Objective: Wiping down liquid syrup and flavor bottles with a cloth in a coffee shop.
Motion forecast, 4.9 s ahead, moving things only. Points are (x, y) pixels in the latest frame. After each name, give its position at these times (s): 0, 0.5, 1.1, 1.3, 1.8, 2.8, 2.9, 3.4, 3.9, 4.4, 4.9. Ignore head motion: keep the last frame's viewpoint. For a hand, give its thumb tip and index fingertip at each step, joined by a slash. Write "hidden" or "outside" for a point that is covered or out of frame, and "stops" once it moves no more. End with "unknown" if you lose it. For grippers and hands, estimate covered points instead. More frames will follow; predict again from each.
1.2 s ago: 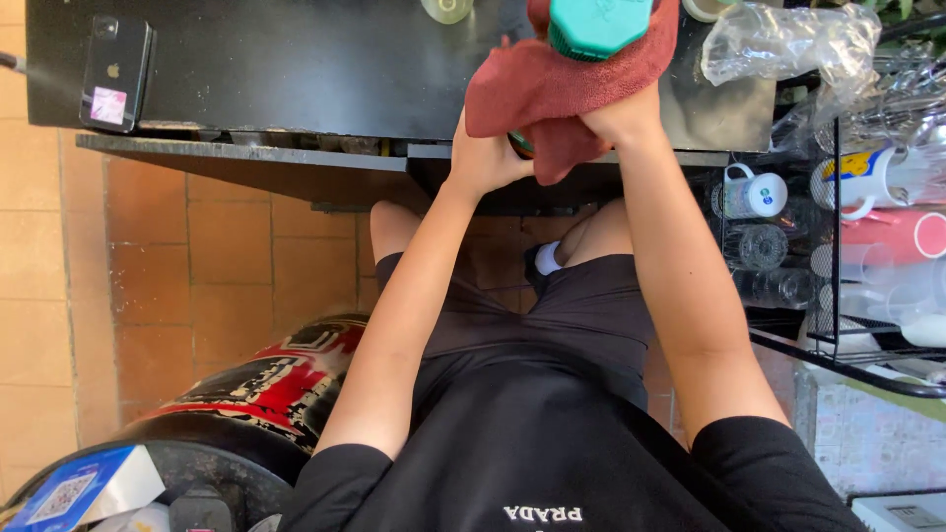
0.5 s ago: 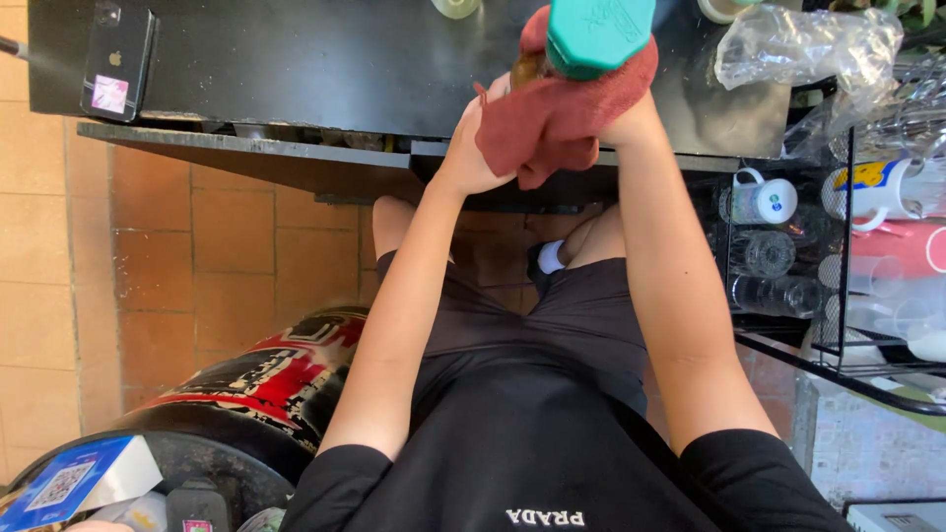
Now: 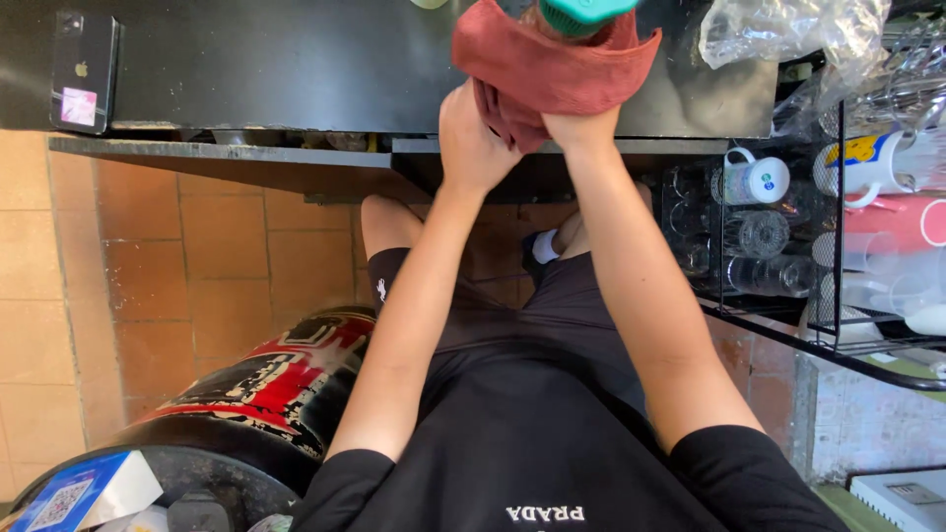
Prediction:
syrup bottle with teal cap: (544, 59) (512, 69) (525, 70) (530, 62) (534, 72) (536, 41) (536, 42) (540, 77) (579, 226) (557, 279) (537, 237)
red cleaning cloth: (550, 71) (501, 132) (526, 92) (526, 79) (544, 110) (554, 80) (551, 84) (538, 155) (582, 276) (598, 332) (532, 284)
left hand: (544, 115)/(506, 71) (510, 120)/(487, 44) (517, 124)/(503, 54) (526, 112)/(506, 71) (530, 112)/(515, 52) (543, 83)/(504, 31) (550, 89)/(509, 27) (543, 116)/(503, 59) (541, 300)/(516, 236) (482, 278)/(527, 281) (492, 278)/(504, 236)
right hand: (526, 69)/(571, 20) (483, 113)/(531, 35) (498, 50)/(499, 16) (496, 64)/(507, 16) (511, 71)/(514, 38) (534, 51)/(533, 18) (533, 54)/(542, 19) (545, 113)/(555, 70) (595, 250)/(578, 218) (627, 322)/(571, 266) (541, 258)/(534, 229)

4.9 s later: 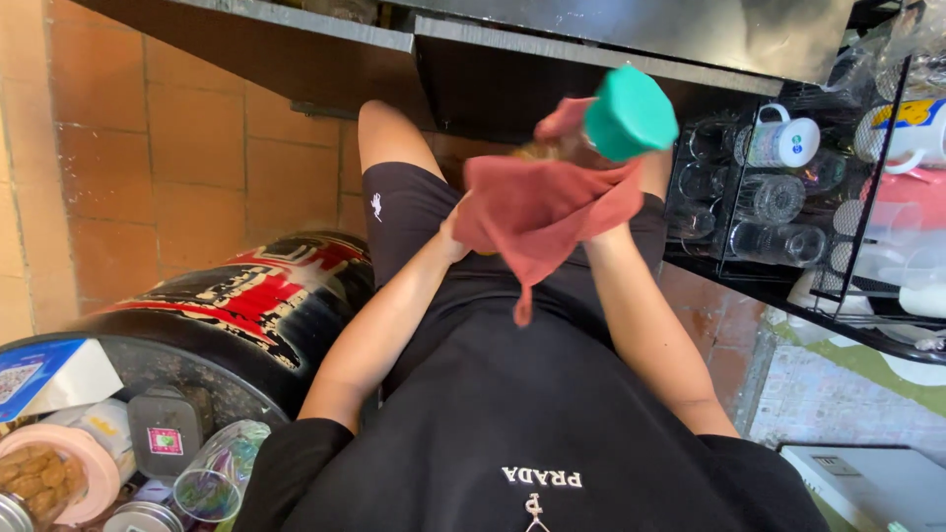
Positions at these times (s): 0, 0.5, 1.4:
syrup bottle with teal cap: (554, 166) (508, 128) (545, 178)
red cleaning cloth: (550, 207) (504, 232) (568, 198)
left hand: (503, 204)/(518, 163) (473, 200)/(491, 171) (491, 221)/(502, 172)
right hand: (565, 177)/(559, 147) (481, 195)/(495, 156) (630, 133)/(586, 113)

